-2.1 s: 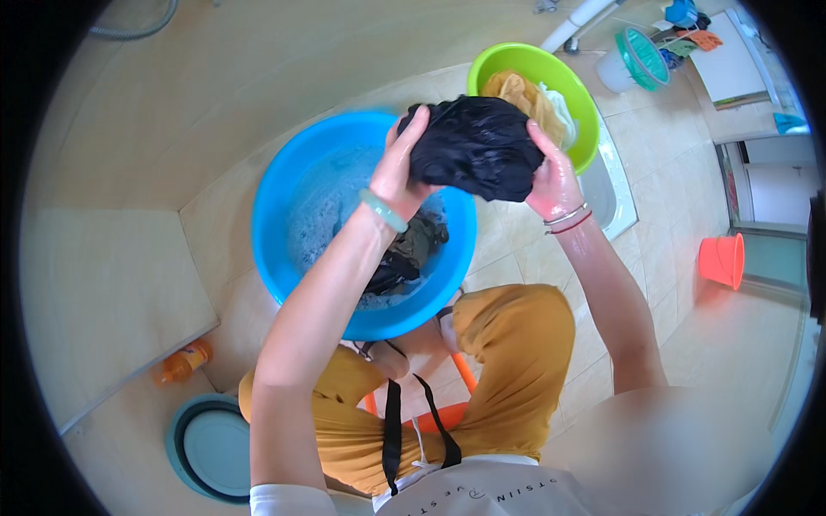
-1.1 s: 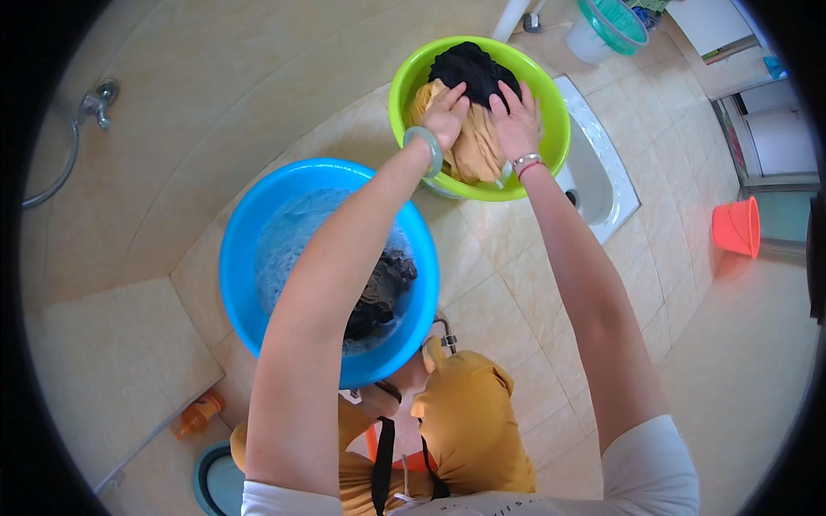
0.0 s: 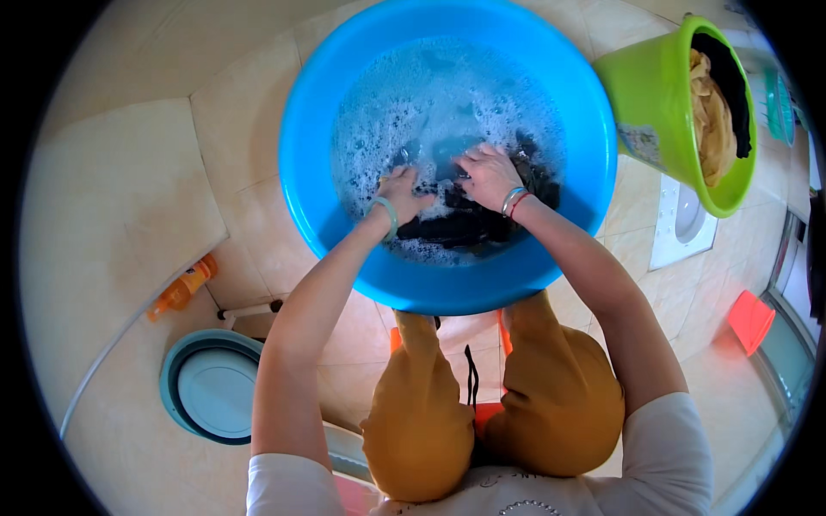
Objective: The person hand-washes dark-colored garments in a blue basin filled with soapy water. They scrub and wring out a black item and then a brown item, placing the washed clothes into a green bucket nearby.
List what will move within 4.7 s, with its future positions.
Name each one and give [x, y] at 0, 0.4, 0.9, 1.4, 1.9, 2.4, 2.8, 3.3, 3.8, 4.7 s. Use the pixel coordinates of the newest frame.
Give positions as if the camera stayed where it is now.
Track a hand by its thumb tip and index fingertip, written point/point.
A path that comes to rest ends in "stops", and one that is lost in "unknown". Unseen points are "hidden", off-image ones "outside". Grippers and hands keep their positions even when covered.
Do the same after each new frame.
black garment: [445, 226] [425, 221] [386, 212] [429, 144] [436, 146] [427, 121] [424, 144] [423, 127] [424, 141] [424, 139]
brown shorts: [529, 181] [509, 187] [491, 190] stops
left hand: [428, 193]/[416, 160] [397, 248]/[403, 224] [383, 256]/[391, 235] [361, 195]/[375, 183] [395, 143]/[373, 133] [385, 169]/[402, 160] [368, 132]/[344, 125] [380, 139]/[373, 138] [373, 123]/[381, 118] [399, 130]/[430, 120]
right hand: [463, 177]/[460, 160] [504, 166]/[506, 167] [427, 220]/[416, 178] [522, 157]/[519, 138] [476, 99]/[482, 89] [524, 93]/[503, 70] [473, 114]/[495, 98] [455, 99]/[483, 89] [459, 89]/[490, 78] [412, 115]/[427, 119]

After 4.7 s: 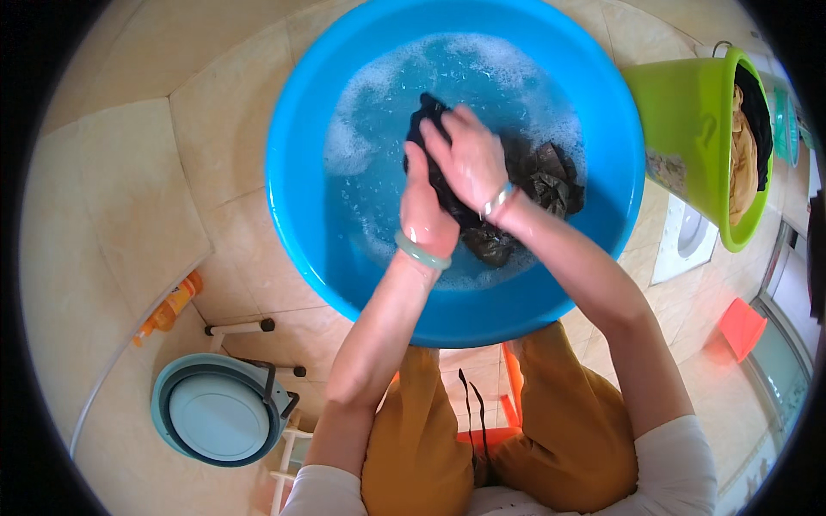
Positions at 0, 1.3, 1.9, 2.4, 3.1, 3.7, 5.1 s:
black garment: [436, 155] [440, 185] [451, 169] [412, 159] [425, 160] [443, 184] [427, 165]
left hand: [410, 146]/[444, 133] [418, 162]/[441, 149] [411, 155]/[444, 145] [392, 150]/[425, 141] [396, 169]/[431, 161] [418, 171]/[452, 157] [396, 180]/[422, 168]
right hand: [426, 129]/[441, 134] [433, 134]/[445, 148] [463, 91]/[471, 99] [411, 204]/[435, 198] [413, 161]/[431, 176] [426, 110]/[441, 128] [403, 189]/[419, 191]

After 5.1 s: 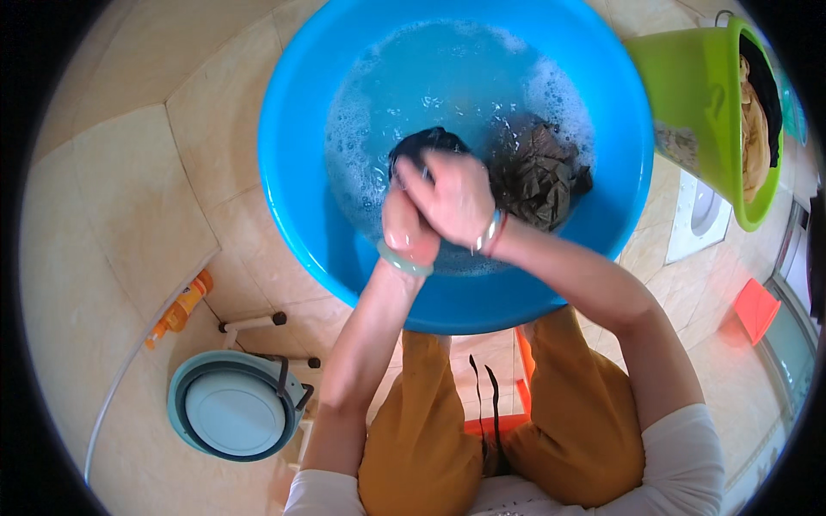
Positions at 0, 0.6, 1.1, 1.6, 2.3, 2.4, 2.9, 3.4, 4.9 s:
black garment: [426, 148] [412, 123] [424, 130] [428, 145] [425, 138] [411, 127] [392, 127] [407, 152] [394, 125]
left hand: [395, 165]/[422, 151] [408, 161]/[368, 118] [378, 105]/[422, 102] [369, 102]/[412, 87] [374, 122]/[387, 113] [378, 133]/[354, 123] [350, 122]/[394, 111] [356, 109]/[401, 94] [350, 120]/[396, 105]
right hand: [402, 174]/[419, 175] [449, 121]/[451, 76] [405, 238]/[415, 218] [353, 244]/[381, 237] [449, 91]/[460, 83] [449, 101]/[463, 67] [395, 189]/[395, 174] [355, 261]/[368, 245] [394, 197]/[392, 186]

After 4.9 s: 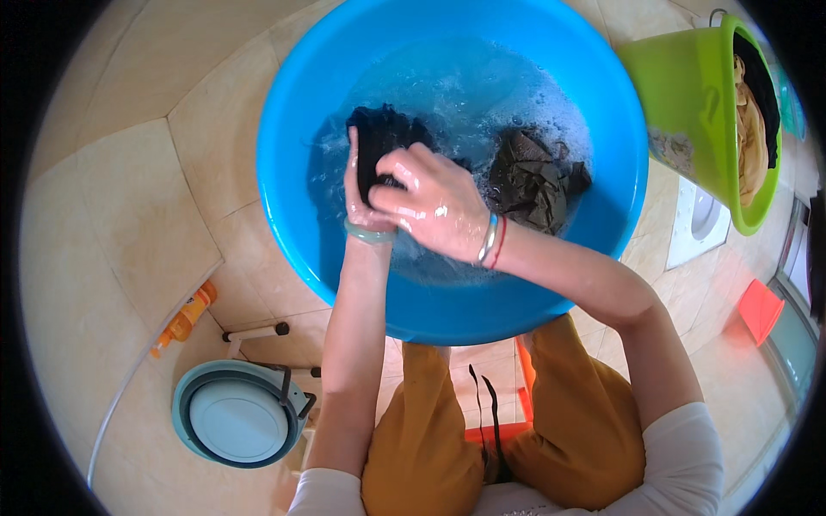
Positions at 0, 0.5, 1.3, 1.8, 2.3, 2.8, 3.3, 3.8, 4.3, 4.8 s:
black garment: [387, 142] [399, 155] [415, 123] [413, 136] [443, 170] [450, 181] [478, 201] [511, 247] [505, 232] [506, 270]
left hand: [344, 137]/[388, 121] [368, 127]/[395, 102] [373, 126]/[352, 115] [364, 130]/[418, 113] [421, 157]/[455, 137] [375, 160]/[443, 126] [549, 247]/[479, 196] [572, 325]/[570, 341] [563, 329]/[573, 316] [529, 344]/[535, 330]
right hand: [388, 214]/[386, 203] [345, 266]/[360, 252] [450, 89]/[475, 55] [411, 120]/[427, 104] [411, 158]/[424, 103] [440, 190]/[430, 160] [544, 164]/[510, 157] [513, 164]/[453, 165] [532, 159]/[453, 178] [439, 236]/[445, 261]

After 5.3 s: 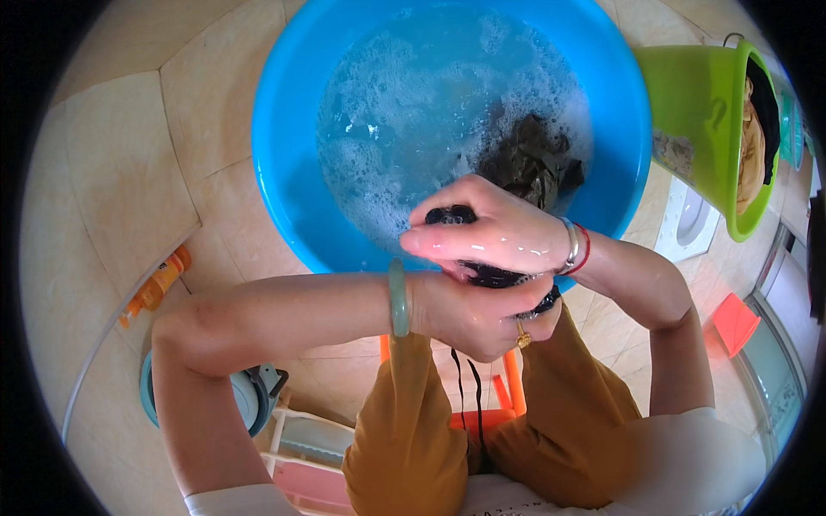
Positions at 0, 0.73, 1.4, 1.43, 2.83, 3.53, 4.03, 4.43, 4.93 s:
black garment: [490, 264] [442, 153] [595, 148] [615, 150] [750, 108] [760, 141] stops
brown shorts: [532, 164] [532, 164] [532, 164] [532, 164] [532, 164] [540, 186] [532, 196] [484, 229] [442, 268]
left hand: [487, 294]/[500, 288] [372, 111]/[382, 91] [427, 84]/[456, 57] [497, 101]/[486, 65] [729, 121]/[738, 92] [509, 168]/[492, 123] [486, 167]/[490, 158] [421, 212]/[430, 200] [344, 201]/[349, 190]
right hand: [412, 245]/[437, 262] [517, 128]/[497, 130] [641, 169]/[595, 92] [658, 169]/[615, 97] [718, 143]/[747, 132] [520, 189]/[536, 148] [533, 164]/[537, 134] [501, 195]/[503, 182] [520, 182]/[520, 161]

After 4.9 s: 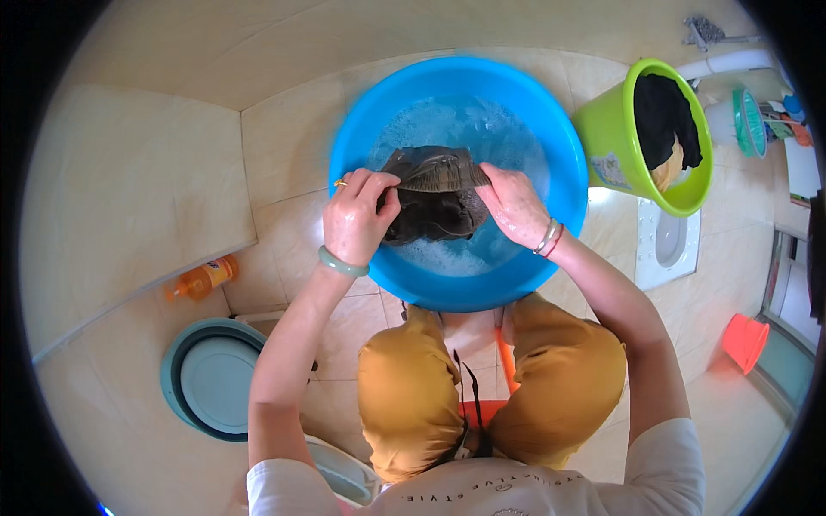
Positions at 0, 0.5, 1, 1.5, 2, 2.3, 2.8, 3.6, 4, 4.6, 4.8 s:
brown shorts: [432, 193] [476, 168] [479, 147] [473, 116] [461, 133] [456, 160] [444, 194] [455, 202] [450, 199] [441, 209] [441, 196]
left hand: [389, 189]/[394, 180] [402, 144]/[408, 119] [332, 83]/[344, 64] [540, 183]/[489, 137] [460, 89]/[470, 76] [437, 134]/[430, 110] [416, 137]/[427, 137] [438, 164]/[454, 164] [435, 173]/[451, 170] [421, 179]/[439, 177] [413, 179]/[434, 179]
right hand: [479, 183]/[480, 176] [522, 119]/[522, 136] [572, 60]/[607, 62] [454, 27]/[471, 55] [483, 167]/[483, 129] [497, 142]/[503, 143] [452, 221]/[453, 163] [458, 147]/[464, 166] [451, 149]/[460, 167] [432, 162]/[443, 179] [408, 206]/[420, 209]

